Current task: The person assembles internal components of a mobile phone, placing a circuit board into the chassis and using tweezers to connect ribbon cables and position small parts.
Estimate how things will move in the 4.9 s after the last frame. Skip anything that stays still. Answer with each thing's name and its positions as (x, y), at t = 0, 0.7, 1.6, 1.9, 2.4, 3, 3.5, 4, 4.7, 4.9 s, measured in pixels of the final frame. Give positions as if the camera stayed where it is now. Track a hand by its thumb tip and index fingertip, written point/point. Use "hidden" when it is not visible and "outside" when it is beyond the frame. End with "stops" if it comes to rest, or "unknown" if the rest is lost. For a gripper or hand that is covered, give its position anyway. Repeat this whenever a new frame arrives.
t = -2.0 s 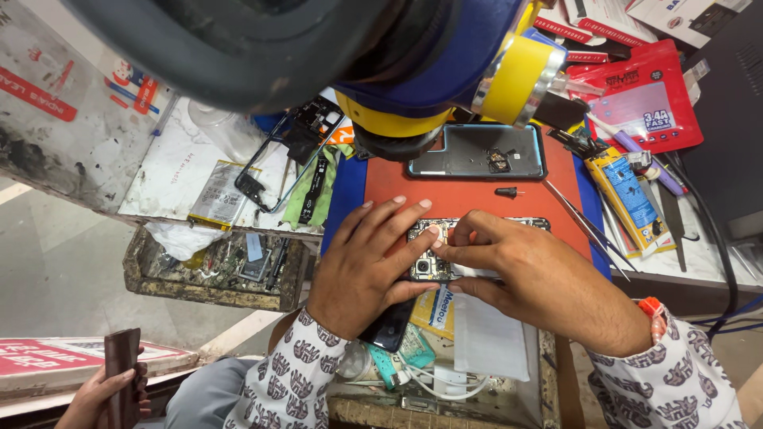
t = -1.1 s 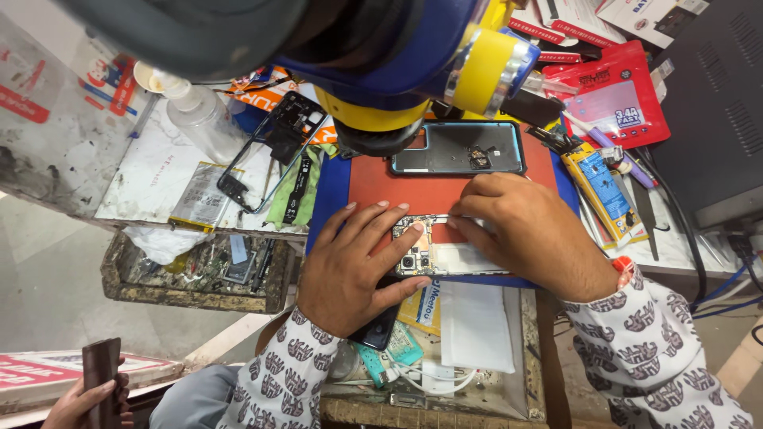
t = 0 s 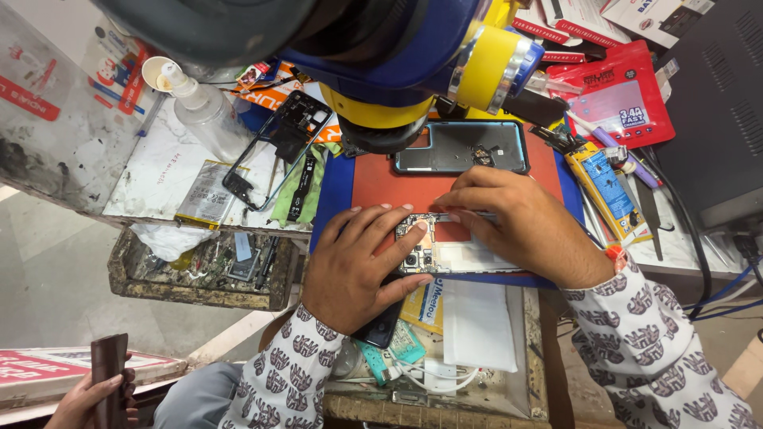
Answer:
left hand: (428, 281)/(419, 226) (427, 270)/(410, 216) (421, 225)/(411, 216) (418, 222)/(408, 211) (411, 232)/(400, 227) (414, 237)/(408, 227) (417, 235)/(411, 222) (412, 234)/(406, 218) (424, 218)/(417, 213) (428, 219)/(421, 213)
right hand: (465, 221)/(440, 206) (466, 224)/(440, 212) (464, 225)/(442, 213) (464, 225)/(442, 213) (468, 225)/(441, 212) (466, 224)/(441, 211) (455, 218)/(438, 200) (538, 210)/(532, 193) (524, 243)/(517, 215) (525, 244)/(513, 215)

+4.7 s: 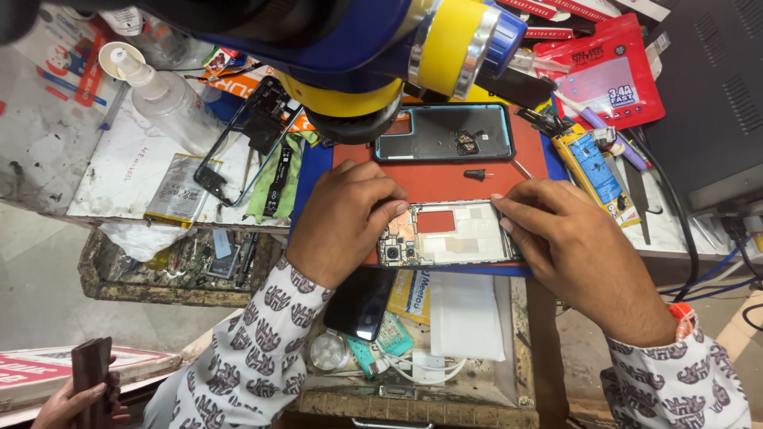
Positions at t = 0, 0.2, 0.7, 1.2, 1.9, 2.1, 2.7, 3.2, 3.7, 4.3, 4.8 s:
open phone chassis with circuit board: (449, 234) (449, 234) (449, 234) (449, 234) (452, 255) (448, 261) (449, 298) (438, 373) (436, 425) outside outside
left hand: (403, 206)/(397, 201) (408, 206)/(401, 201) (407, 208)/(399, 200) (400, 208)/(397, 202) (384, 320)/(335, 257) (377, 335)/(326, 280) (420, 348)/(396, 303) (423, 351)/(409, 318) (431, 378)/(430, 361) (452, 393)/(451, 375) (455, 395)/(452, 377)
right hand: (507, 229)/(500, 200) (508, 230)/(496, 200) (506, 232)/(493, 201) (499, 230)/(496, 209) (486, 299)/(480, 212) (479, 309)/(485, 229) (478, 352)/(493, 266) outside/(490, 356) outside/(488, 423) (499, 407)/(489, 382) (495, 386)/(486, 369)

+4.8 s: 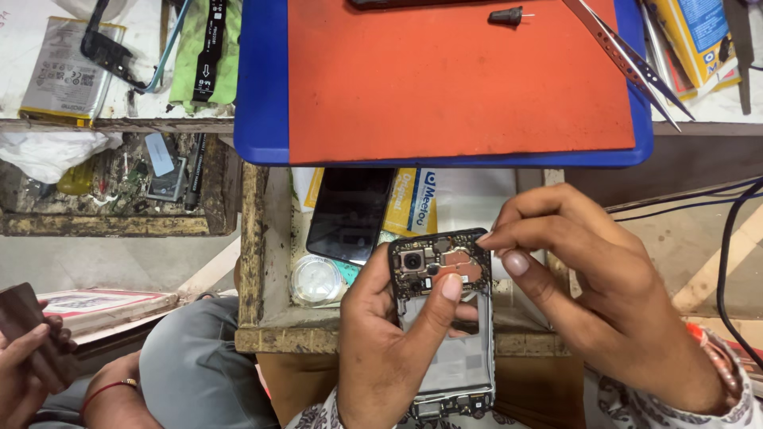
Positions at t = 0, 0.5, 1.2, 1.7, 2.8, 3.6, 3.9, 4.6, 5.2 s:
right hand: (508, 262)/(496, 244) (471, 283)/(472, 249) (489, 274)/(497, 256) (493, 274)/(505, 252) (509, 278)/(514, 262) (499, 269)/(506, 250) (496, 268)/(503, 252) (489, 273)/(491, 251) (477, 278)/(486, 256)

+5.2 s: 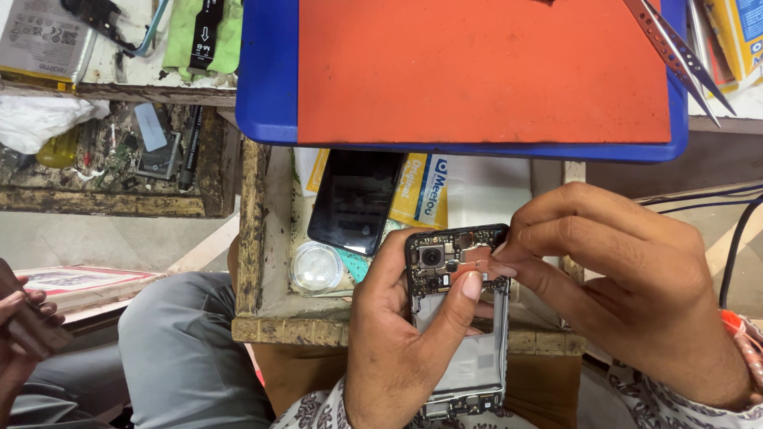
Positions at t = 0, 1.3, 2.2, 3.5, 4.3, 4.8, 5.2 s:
left hand: (472, 275)/(463, 248) (481, 276)/(469, 247) (481, 280)/(468, 248) (501, 290)/(462, 236) (493, 287)/(459, 233) (494, 297)/(459, 233) (499, 302)/(461, 236)
right hand: (504, 269)/(517, 245) (525, 261)/(532, 236) (516, 261)/(527, 242) (501, 271)/(515, 246) (509, 269)/(520, 244) stops

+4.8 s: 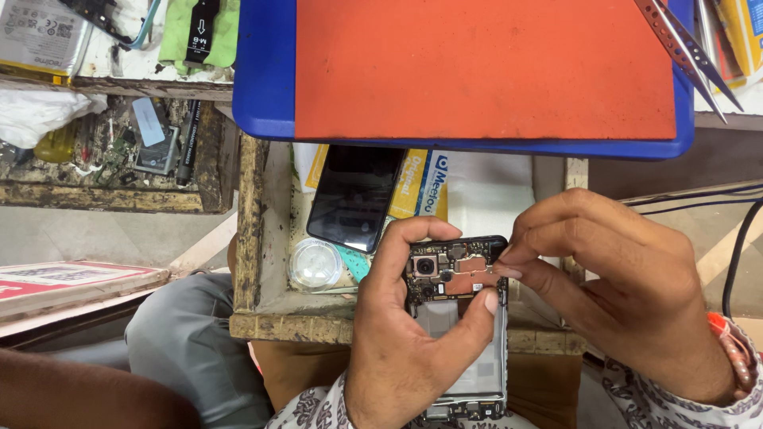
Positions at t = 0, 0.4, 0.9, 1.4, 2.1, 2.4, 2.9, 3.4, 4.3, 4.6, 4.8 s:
open phone chassis with circuit board: (459, 330) (458, 329) (459, 329) (461, 332) (444, 310) (420, 258) (330, 122) (323, 90) outside outside outside
metal tweezers: (678, 44) (678, 44) (678, 44) (678, 44) (678, 44) (678, 44) (678, 44) (678, 44) (678, 44) (678, 44) outside
left hand: (489, 298)/(454, 235) (494, 304)/(456, 238) (494, 303)/(457, 236) (496, 305)/(462, 242) (481, 246)/(434, 199) (442, 188)/(398, 157) outside (239, 39)/(206, 32) (397, 115)/outside (431, 92)/outside (429, 91)/outside
right hand: (510, 271)/(519, 247) (510, 272)/(518, 251) (508, 273)/(519, 248) (506, 279)/(510, 261) (488, 205)/(487, 191) (460, 136)/(456, 112) (412, 163)/(441, 23) (370, 151)/outside (513, 78)/outside outside outside

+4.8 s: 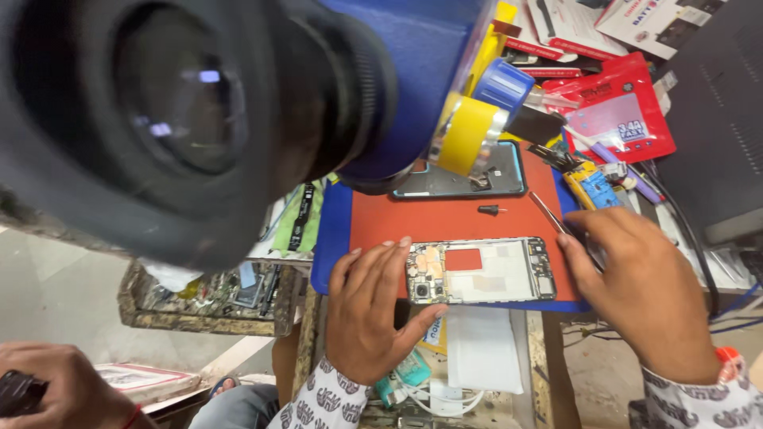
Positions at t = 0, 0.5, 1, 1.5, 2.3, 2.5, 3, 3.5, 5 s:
open phone chassis with circuit board: (479, 271) (479, 271) (478, 286) (474, 286) (479, 291) (478, 292) (476, 293) stops
metal tweezers: (570, 236) (661, 239) (574, 277) (527, 265) (524, 276) (522, 277) (528, 272) (521, 284) (520, 286)
left hand: (444, 310)/(403, 242) (417, 294)/(404, 251) (417, 276)/(411, 256) (421, 281)/(421, 257) (421, 282)/(422, 263) (422, 279)/(421, 266) (426, 273)/(419, 266) (432, 259)/(424, 255) (435, 281)/(437, 265)
right hand: (565, 238)/(570, 219) (659, 255)/(659, 245) (564, 247)/(504, 259) (476, 267)/(473, 242) (478, 277)/(467, 260) (474, 278)/(463, 260) (480, 271)/(472, 257) (475, 281)/(465, 264) (476, 281)/(466, 265)

